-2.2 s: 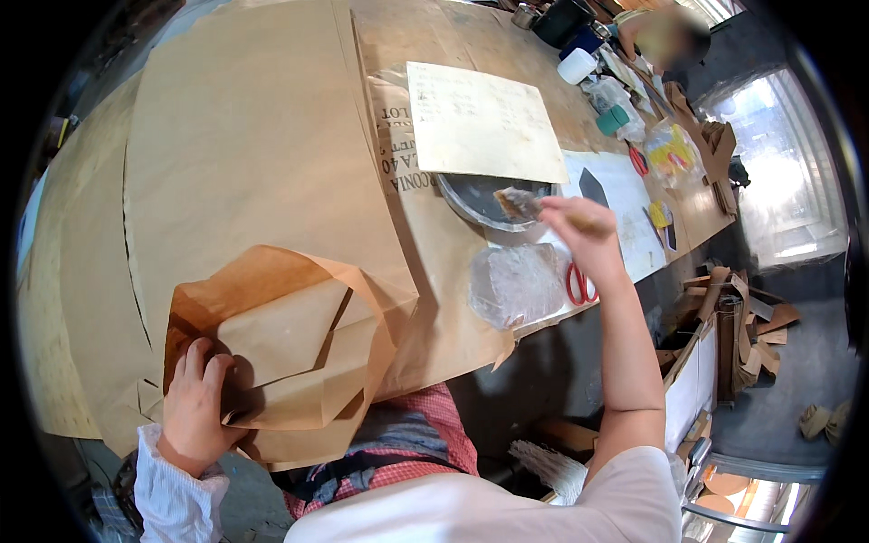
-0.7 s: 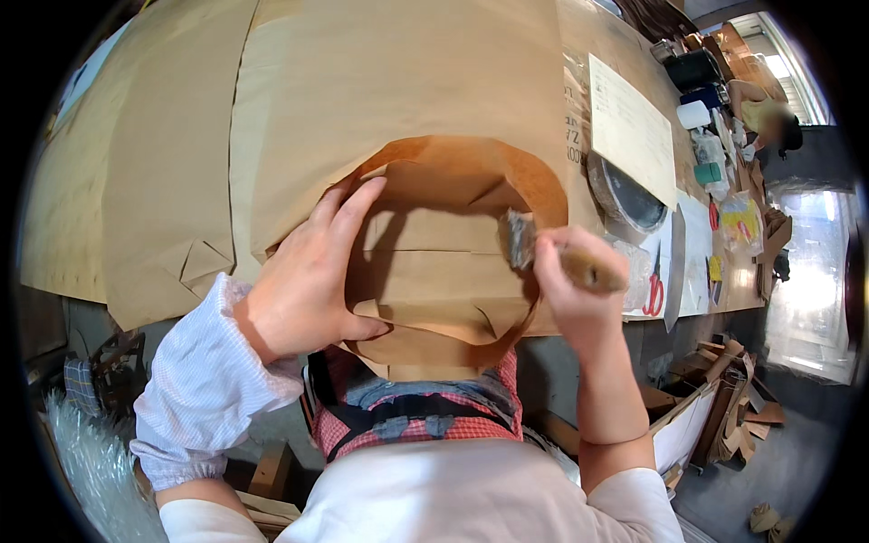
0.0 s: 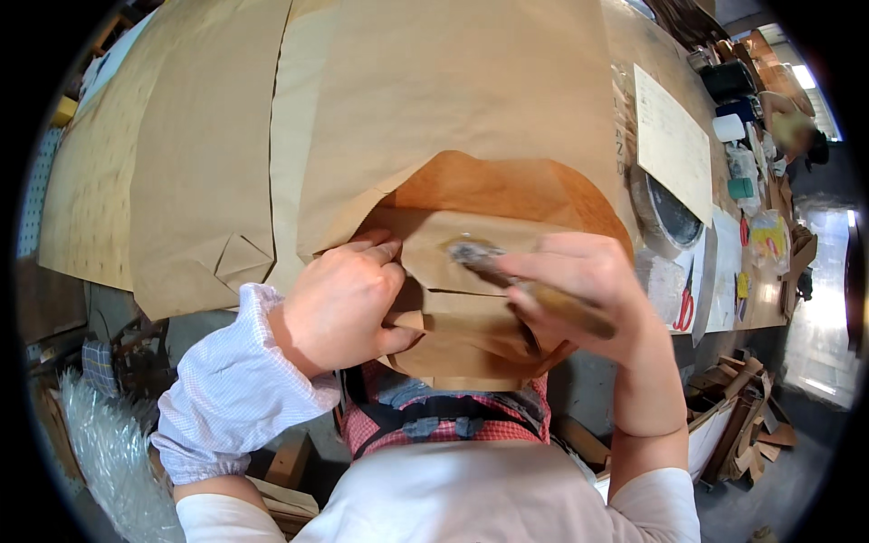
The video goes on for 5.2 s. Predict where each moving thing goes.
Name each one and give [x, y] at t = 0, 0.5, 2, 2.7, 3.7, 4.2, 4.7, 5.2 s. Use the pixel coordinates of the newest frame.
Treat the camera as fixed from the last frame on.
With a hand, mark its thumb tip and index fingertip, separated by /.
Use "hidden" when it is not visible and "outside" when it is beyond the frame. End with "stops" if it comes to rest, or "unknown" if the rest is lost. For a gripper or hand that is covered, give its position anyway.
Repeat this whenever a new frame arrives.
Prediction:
wooden-handled glue brush: [523, 278] [558, 283] [527, 202] [578, 365] [432, 365] [461, 402] [526, 435] [508, 429]
brown kraft paper bag: [462, 156] [465, 159] [496, 121] [476, 161] [453, 166] [459, 181] [474, 179] [474, 167]
left hand: [409, 323]/[388, 283] [396, 246]/[386, 244] [402, 241]/[397, 185] [404, 277]/[408, 211] [407, 246]/[424, 217] [407, 239]/[427, 211] [401, 234]/[423, 208] [407, 241]/[421, 214]
right hand: [527, 290]/[513, 268] [546, 273]/[545, 273] [563, 211]/[537, 191] [571, 369]/[564, 353] [446, 379]/[429, 365] [476, 418]/[457, 400] [532, 440]/[535, 427] [520, 443]/[517, 426]

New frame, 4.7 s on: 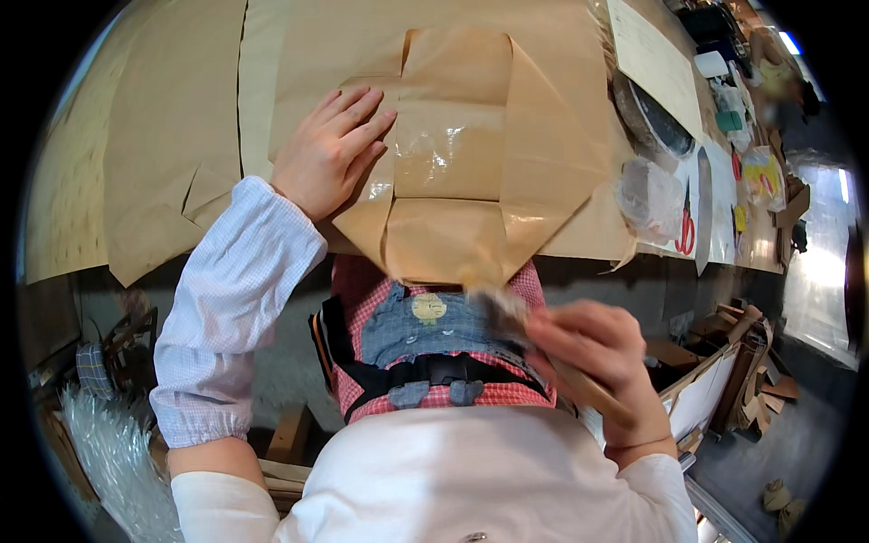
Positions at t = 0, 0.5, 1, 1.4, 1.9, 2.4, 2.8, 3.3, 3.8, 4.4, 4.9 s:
wooden-handled glue brush: [536, 339] [513, 327] [529, 64] [465, 51] [479, 13] [668, 188] [668, 178] stops
brown kraft paper bag: [441, 75] [440, 61] [440, 37] [430, 15] [432, 18] [467, 25] [465, 4] [457, 30] [465, 40] [459, 29] [443, 41]
left hand: [368, 140]/[389, 109] [374, 146]/[387, 113] [368, 157]/[385, 124] [378, 159]/[360, 131] [379, 157]/[364, 129] [339, 160]/[335, 134] [305, 108]/[317, 84] [329, 139]/[345, 117] [348, 228]/[376, 192] [344, 234]/[342, 213] [371, 146]/[349, 152]
right hand: [544, 352]/[547, 329] [530, 354]/[524, 327] [522, 61]/[528, 64] [453, 50]/[454, 43] [464, 26]/[470, 23] [665, 212]/[662, 191] [537, 125]/[540, 114] [553, 164]/[542, 143] [566, 239]/[557, 201] [550, 203]/[556, 197] [511, 164]/[532, 172]

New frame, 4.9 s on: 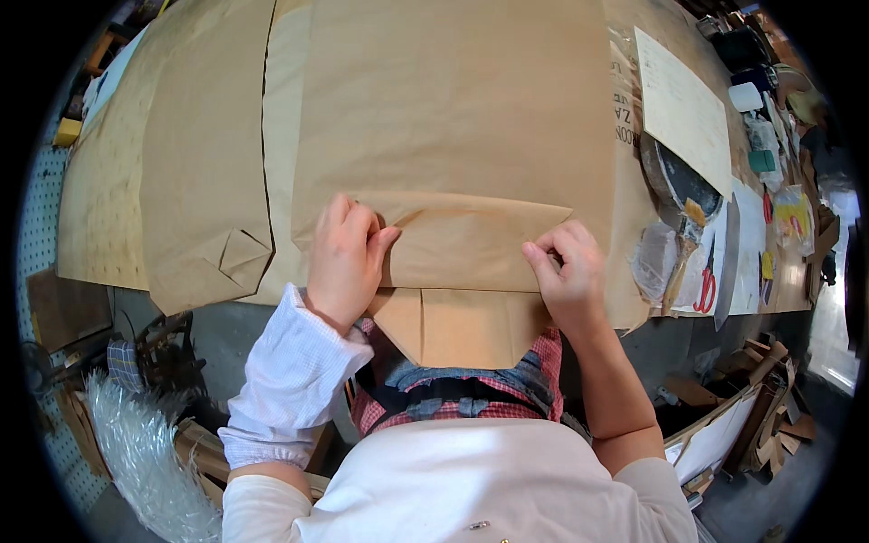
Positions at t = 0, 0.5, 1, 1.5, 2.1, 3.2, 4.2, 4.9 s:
brown kraft paper bag: [455, 129] [454, 118] [453, 111] [190, 123] [210, 165] [207, 130] stops
brown kraft paper bag: hidden hidden hidden [460, 68] [450, 114] [461, 117] [465, 117] [464, 125]
left hand: [392, 226]/[371, 233] [426, 280]/[422, 224] [446, 284]/[442, 208] [179, 221]/[171, 193] [213, 302]/[206, 261] [399, 282]/[356, 190] [410, 124]/[424, 111] [439, 266]/[438, 261]
right hand: [524, 244]/[544, 252] [459, 287]/[477, 220] [558, 267]/[593, 210] [543, 225]/[535, 193] [548, 235]/[545, 209] [511, 285]/[551, 204] [388, 247]/[406, 247] [538, 282]/[528, 238]

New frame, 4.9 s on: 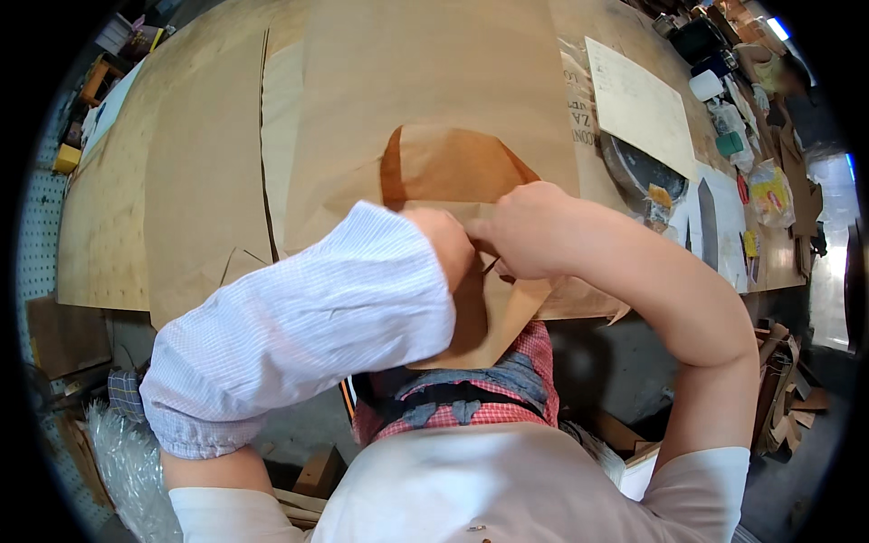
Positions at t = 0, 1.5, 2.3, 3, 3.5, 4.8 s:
wooden-handled glue brush: [657, 217] [648, 242] [683, 179] [721, 187] [447, 220] [481, 225]
brown kraft paper bag: [432, 143] [431, 125] [434, 125] [444, 127] [421, 145] [426, 148]
left hand: [421, 268]/[420, 265] [379, 295]/[381, 223] [368, 306]/[365, 269] [383, 310]/[378, 198] [409, 305]/[391, 171] [392, 294]/[378, 260]
right hand: [512, 273]/[500, 237] [649, 272]/[639, 246] [671, 172]/[671, 178] [727, 193]/[721, 188] [432, 218]/[433, 223] [511, 248]/[491, 227]

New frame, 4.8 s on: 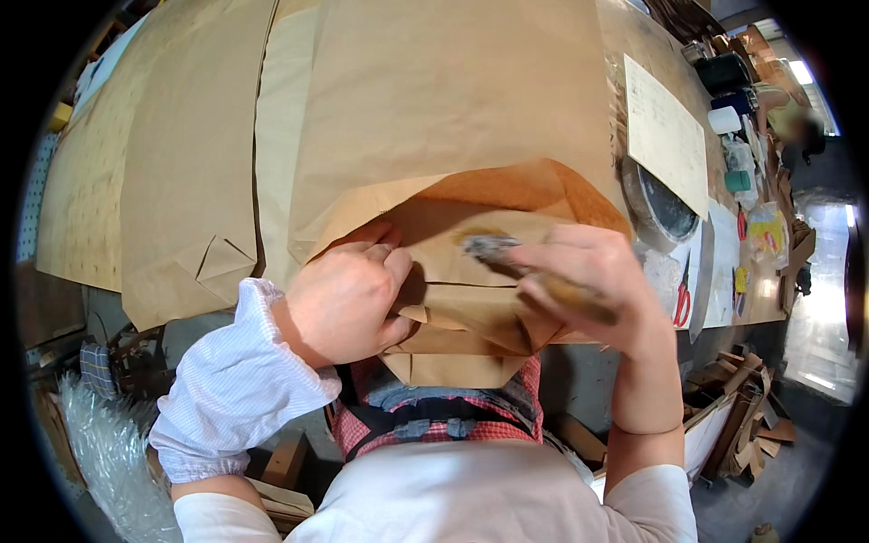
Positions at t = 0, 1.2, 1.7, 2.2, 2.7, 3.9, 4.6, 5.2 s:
wooden-handled glue brush: [530, 269] [657, 203] [541, 191] [509, 203] [523, 357] [475, 403] [537, 412] [564, 143]
brown kraft paper bag: [455, 149] [463, 145] [460, 157] [458, 151] [459, 157] [459, 169] [466, 156] [463, 132]
left hand: [396, 309]/[384, 270] [415, 231]/[415, 229] [371, 236]/[361, 177] [404, 297]/[419, 235] [413, 266]/[417, 197] [402, 231]/[426, 202] [395, 239]/[419, 206] [397, 243]/[414, 211]
right hand: [538, 281]/[523, 257] [669, 235]/[650, 203] [576, 199]/[552, 180] [549, 213]/[519, 198] [526, 376]/[521, 359] [485, 426]/[472, 409] [531, 410]/[532, 401] [555, 142]/[555, 140]

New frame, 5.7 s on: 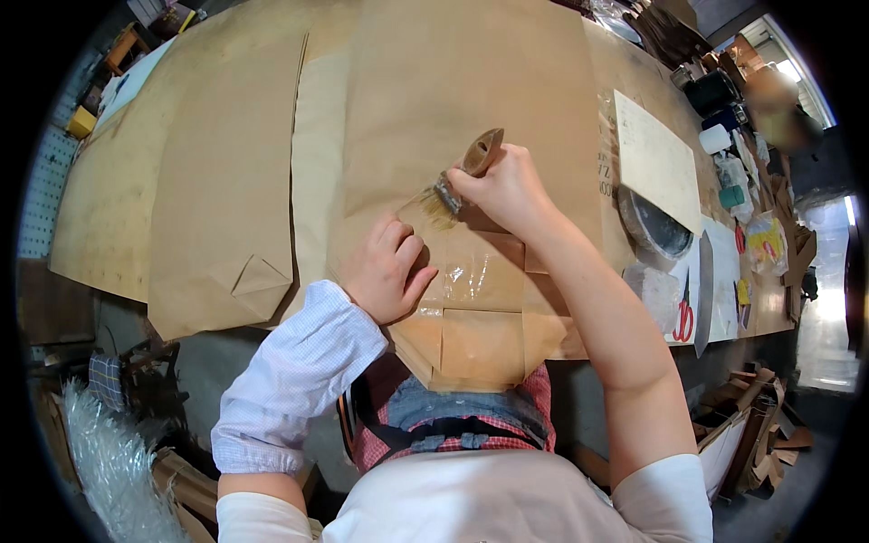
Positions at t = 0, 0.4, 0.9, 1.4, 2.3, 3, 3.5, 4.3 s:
wooden-handled glue brush: [462, 176] [624, 274] [663, 279] stops
brown kraft paper bag: [468, 163] [479, 161] [481, 161] [480, 178] [482, 189] [480, 184] [485, 172] [268, 133]
left hand: [427, 271]/[419, 244] [415, 272]/[411, 250] [395, 215]/[395, 181] [382, 285]/[406, 253] [386, 357]/[410, 323] [431, 255]/[409, 254] [455, 324]/[467, 254] [271, 227]/[273, 189]
right hand: [456, 173]/[462, 170] [623, 284]/[625, 254] [579, 259]/[581, 247] [565, 309]/[552, 280] [530, 366]/[540, 342] [527, 275]/[546, 282] [469, 327]/[486, 264] [538, 276]/[533, 252]

